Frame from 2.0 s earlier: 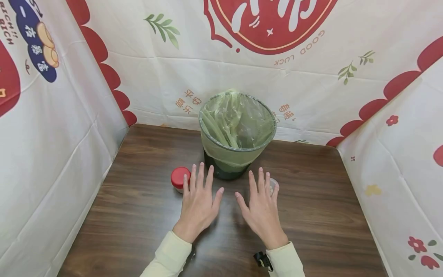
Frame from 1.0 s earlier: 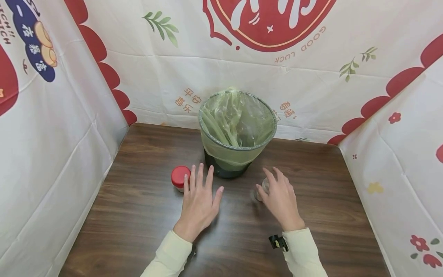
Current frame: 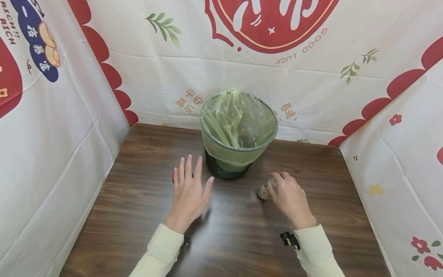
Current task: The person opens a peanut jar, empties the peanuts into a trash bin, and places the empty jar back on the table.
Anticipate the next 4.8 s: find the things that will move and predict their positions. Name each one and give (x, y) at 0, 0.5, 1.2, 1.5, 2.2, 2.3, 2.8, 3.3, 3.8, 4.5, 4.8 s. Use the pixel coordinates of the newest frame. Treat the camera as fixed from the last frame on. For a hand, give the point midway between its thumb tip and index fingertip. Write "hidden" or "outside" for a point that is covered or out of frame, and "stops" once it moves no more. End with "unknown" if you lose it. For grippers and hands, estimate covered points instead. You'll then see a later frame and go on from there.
clear plastic jar: (265, 190) (264, 181) (238, 184) (235, 184) (225, 182) (224, 180) (223, 176) (223, 179) (224, 181) stops
clear plastic lid: (273, 184) (274, 176) (258, 180) (252, 181) (243, 178) (242, 175) (241, 172) (241, 175) stops
left hand: (213, 167) (195, 153) (230, 167) (242, 183) (232, 178) (230, 176) (225, 171) (230, 176) stops
right hand: (277, 182) (276, 174) (253, 179) (247, 180) (241, 177) (241, 175) (243, 169) (241, 172) (245, 167) stops

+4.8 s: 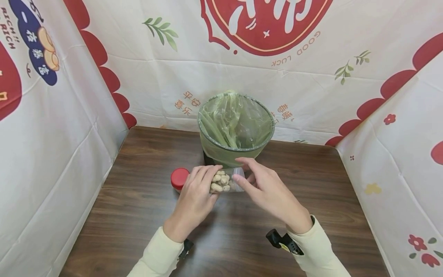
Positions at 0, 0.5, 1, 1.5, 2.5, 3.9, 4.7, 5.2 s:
clear plastic jar: (221, 182) (221, 181) (220, 182) (222, 183) (220, 180) (216, 178) (202, 168) (199, 165)
clear plastic lid: (238, 178) (239, 177) (238, 177) (240, 180) (238, 178) (262, 167) (325, 144) (317, 163)
left hand: (227, 178) (228, 180) (228, 182) (229, 184) (225, 177) (226, 180) (213, 168) (211, 165)
right hand: (241, 169) (239, 174) (240, 172) (240, 178) (240, 175) (263, 166) (327, 143) (322, 162)

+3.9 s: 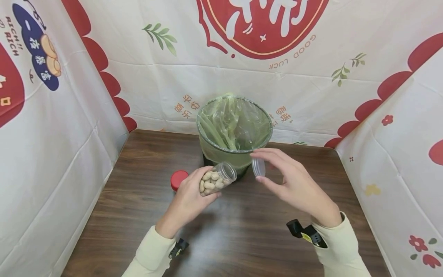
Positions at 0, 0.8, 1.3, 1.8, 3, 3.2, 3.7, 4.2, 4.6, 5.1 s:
clear plastic jar: (215, 179) (201, 170) (198, 167) (195, 165) (186, 157) (185, 153) (188, 137) (194, 121) (198, 113) (203, 101)
clear plastic lid: (258, 168) (321, 145) (315, 164) (311, 192) (312, 204) stops
left hand: (224, 182) (212, 170) (209, 167) (207, 166) (198, 157) (196, 153) (197, 137) (202, 120) (204, 112) (208, 101)
right hand: (261, 167) (324, 144) (320, 163) (318, 189) (312, 172) (306, 157) (286, 119) (273, 107) (268, 107) (270, 110)

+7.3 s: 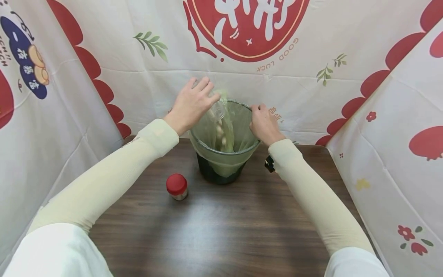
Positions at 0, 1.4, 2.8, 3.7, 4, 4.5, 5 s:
clear plastic jar: (214, 106) (215, 106) (212, 110) (209, 103) (210, 100) (209, 96) (202, 107)
left hand: (217, 99) (214, 99) (209, 101) (206, 97) (205, 94) (205, 90) (200, 105)
right hand: (261, 113) (260, 113) (261, 113) (259, 111) (265, 107) (272, 112) (273, 121)

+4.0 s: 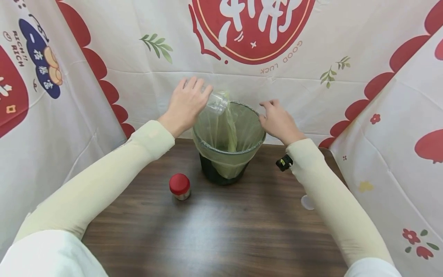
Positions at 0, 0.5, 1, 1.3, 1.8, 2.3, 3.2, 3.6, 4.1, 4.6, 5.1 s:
clear plastic jar: (214, 102) (212, 98) (206, 109) (197, 116) (173, 126) (147, 142) (140, 185) (140, 188) (139, 188) (138, 184) (138, 184)
left hand: (209, 96) (210, 92) (204, 106) (200, 115) (185, 130) (159, 146) (149, 186) (149, 189) (147, 186) (147, 171) (155, 166)
right hand: (268, 108) (275, 114) (276, 123) (278, 132) (276, 145) (273, 157) (276, 167) (275, 170) (271, 171) (252, 170) (213, 177)

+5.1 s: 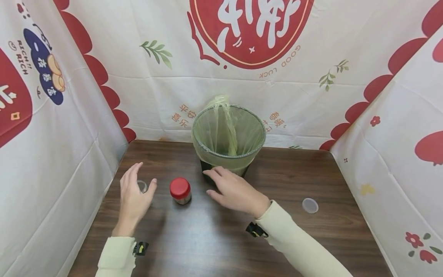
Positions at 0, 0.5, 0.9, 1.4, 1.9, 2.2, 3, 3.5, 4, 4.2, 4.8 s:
red-lidded peanut jar: (181, 191) (181, 191) (179, 191) (179, 191) (181, 193) (183, 197) (208, 190) (221, 175) (222, 167) (221, 170) (223, 176)
left hand: (155, 171) (165, 175) (168, 175) (167, 175) (166, 174) (166, 173) (175, 163) (188, 157) (219, 170) (225, 173) (226, 176)
right hand: (213, 181) (190, 184) (181, 189) (180, 191) (184, 193) (186, 196) (212, 188) (228, 171) (233, 164) stops

